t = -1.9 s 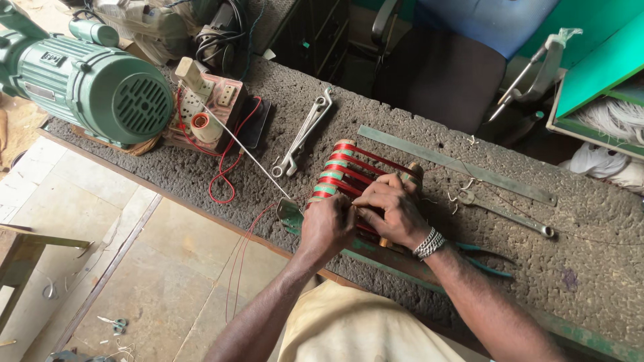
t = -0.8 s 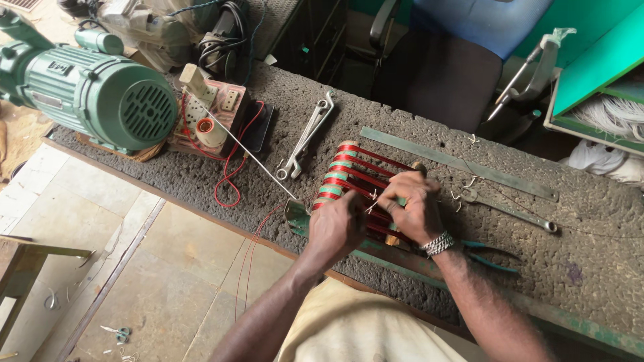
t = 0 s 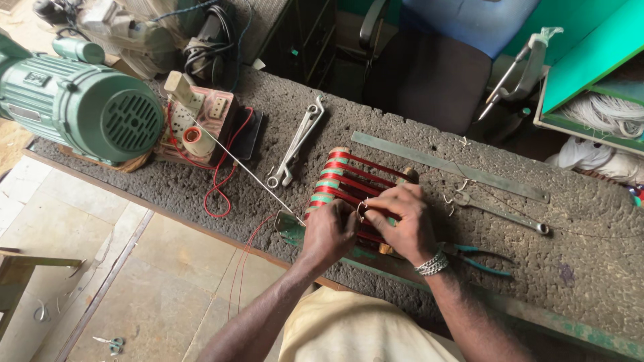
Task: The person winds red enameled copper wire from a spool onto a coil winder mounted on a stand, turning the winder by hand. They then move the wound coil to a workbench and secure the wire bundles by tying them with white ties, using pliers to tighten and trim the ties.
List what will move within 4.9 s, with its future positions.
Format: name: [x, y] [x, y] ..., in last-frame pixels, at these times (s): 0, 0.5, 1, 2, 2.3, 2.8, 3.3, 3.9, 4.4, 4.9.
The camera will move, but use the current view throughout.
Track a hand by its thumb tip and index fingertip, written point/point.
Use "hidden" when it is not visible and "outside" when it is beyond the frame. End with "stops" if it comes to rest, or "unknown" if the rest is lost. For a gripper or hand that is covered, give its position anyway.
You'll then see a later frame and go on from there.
teal-handled pliers: [475, 257] [475, 257] [475, 257] [475, 257] [471, 257] [474, 253] [392, 215] [384, 218] [388, 220] [466, 231]
long white tying string: [248, 170] [251, 169] [251, 175] [257, 166] [259, 174] [268, 160] [260, 167] [263, 157] [265, 157] [260, 160]
left hand: [355, 213]/[351, 215] [354, 214]/[347, 213] [356, 212]/[347, 214] [356, 219]/[348, 223] [363, 221]/[365, 210] [363, 212]/[351, 212] [354, 213]/[355, 206] [347, 211]/[351, 206] [349, 213]/[350, 208] [352, 185]/[357, 173]
right hand: [369, 213]/[371, 204] [359, 221]/[361, 210] [359, 219]/[360, 211] [378, 214]/[386, 216] [456, 251]/[470, 228] [504, 261]/[485, 252] [420, 225]/[412, 207] [404, 226]/[398, 209] [403, 226]/[398, 217] [481, 245]/[482, 243]

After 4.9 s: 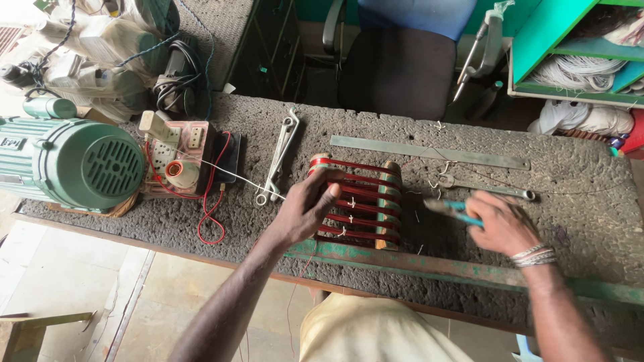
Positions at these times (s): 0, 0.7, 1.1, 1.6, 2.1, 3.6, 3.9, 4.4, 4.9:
teal-handled pliers: [455, 211] [474, 229] stops
long white tying string: [245, 180] [258, 169] [260, 160] [257, 165] [249, 169] [247, 179] [245, 164] [249, 178] [245, 176]
left hand: [338, 188]/[341, 175] [375, 176]/[378, 171] [360, 182]/[346, 189] [353, 180]/[347, 189] [351, 193]/[356, 189] [349, 187]/[346, 192] [352, 189]/[343, 186] [345, 188]/[341, 195] [353, 186]/[351, 185]
right hand: [477, 222]/[477, 220] [421, 187]/[424, 186] [378, 198]/[375, 191] [368, 178]/[369, 175] [372, 203]/[359, 196] [356, 192]/[353, 181] [356, 198]/[358, 183] [367, 182]/[374, 181] [360, 177]/[366, 174]

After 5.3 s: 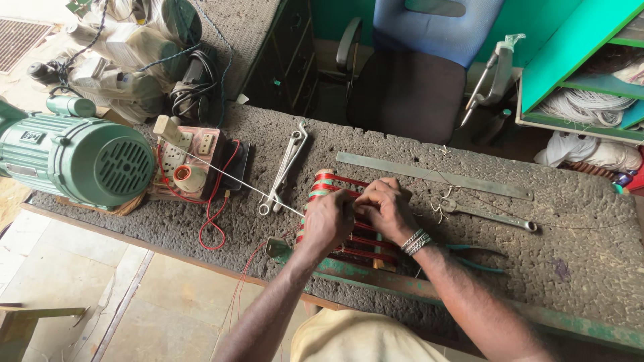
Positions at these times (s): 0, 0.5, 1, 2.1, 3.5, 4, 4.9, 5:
teal-handled pliers: [471, 256] [471, 256] [471, 256] [382, 204] [486, 258] stops
long white tying string: [250, 187] [251, 181] [257, 180] [258, 170] [275, 176] [267, 158] [259, 169] [258, 171]
left hand: [351, 202]/[348, 204] [353, 204]/[350, 203] [348, 209]/[353, 199] [352, 197]/[351, 198] [399, 198]/[403, 180] [352, 177]/[350, 184] [357, 189]/[361, 185] [356, 189]/[360, 189]
right hand: [358, 210]/[359, 204] [360, 209]/[362, 205] [410, 222]/[429, 222] [418, 224]/[403, 201] [397, 194]/[400, 195] [419, 195]/[420, 183] [370, 175]/[376, 175] [370, 176]/[374, 174]

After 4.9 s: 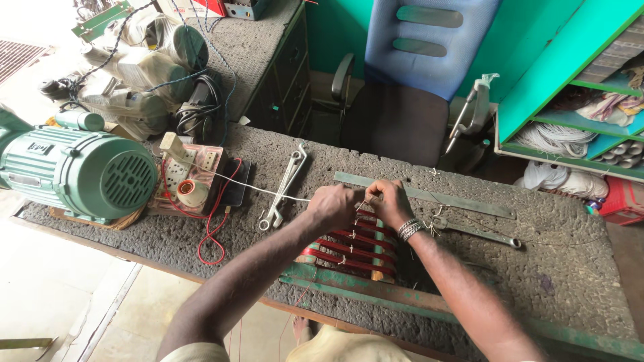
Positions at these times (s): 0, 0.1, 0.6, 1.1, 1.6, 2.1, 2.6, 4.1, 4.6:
teal-handled pliers: [479, 274] [479, 274] [479, 274] [479, 274] [479, 274] [479, 274] [479, 274] [479, 274] [451, 267]
long white tying string: [257, 188] [256, 190] [250, 180] [252, 190] [252, 195] [252, 184] [251, 187] [249, 200] [255, 179]
left hand: [351, 209]/[356, 205] [351, 209]/[355, 209] [354, 214]/[352, 209] [362, 207]/[356, 208] [349, 204]/[349, 206] [349, 205]/[347, 203] [349, 202]/[346, 203] [339, 206]/[339, 211] [353, 202]/[372, 206]
right hand: [363, 195]/[369, 196] [364, 196]/[367, 195] [358, 209]/[355, 215] [365, 214]/[367, 210] [357, 204]/[359, 196] [349, 214]/[353, 206] [368, 204]/[375, 205] [371, 207]/[377, 208] [466, 294]/[454, 265]

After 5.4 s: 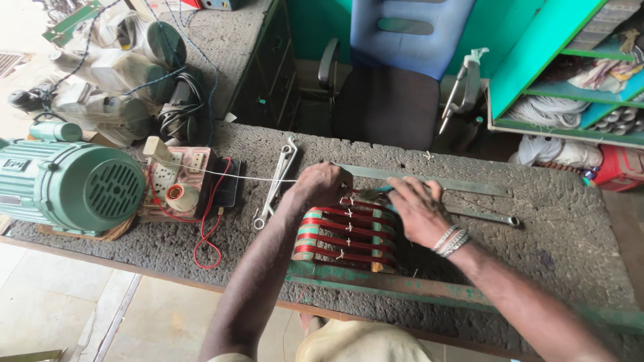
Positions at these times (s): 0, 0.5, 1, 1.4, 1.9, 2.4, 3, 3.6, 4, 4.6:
teal-handled pliers: [374, 193] [385, 202] [431, 245] stops
left hand: [347, 190]/[348, 189] [348, 182]/[350, 184] [375, 175]/[386, 158] [356, 175]/[355, 177] [353, 183]/[345, 185] [345, 189]/[355, 185] [349, 192]/[350, 190] [348, 183]/[343, 189] [343, 182]/[339, 189] [342, 187]/[338, 189]
right hand: [409, 211]/[391, 194] [403, 205]/[394, 205] [406, 226]/[410, 201] [383, 187]/[383, 183] [355, 197]/[365, 193] [355, 177]/[358, 177] [358, 197]/[361, 196] [357, 186]/[358, 185] [352, 180]/[355, 178] [341, 196]/[346, 187]

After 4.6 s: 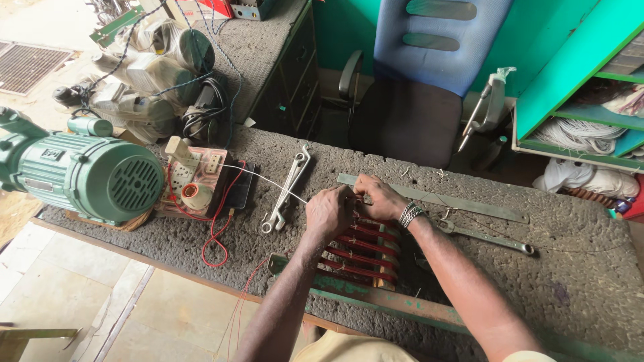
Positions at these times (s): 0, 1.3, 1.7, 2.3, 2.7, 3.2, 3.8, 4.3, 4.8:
teal-handled pliers: [427, 265] [427, 265] [427, 265] [427, 265] [427, 265] [427, 265] [444, 275] [452, 236] [378, 203]
long white tying string: [262, 178] [261, 192] [260, 184] [260, 185] [261, 180] [262, 190] [267, 179] [264, 182] [266, 174]
left hand: [353, 198]/[349, 200] [354, 196]/[352, 199] [351, 197]/[351, 199] [353, 198]/[351, 199] [353, 198]/[352, 199] [352, 196]/[340, 199] [358, 202]/[363, 200] [362, 194]/[344, 198] [350, 190]/[355, 189]
right hand: [351, 207]/[357, 198] [362, 203]/[362, 194] [360, 200]/[361, 197] [359, 201]/[363, 196] [359, 205]/[364, 198] [380, 197]/[383, 199] [460, 295]/[457, 268] [453, 257]/[461, 253] [411, 220]/[398, 201]

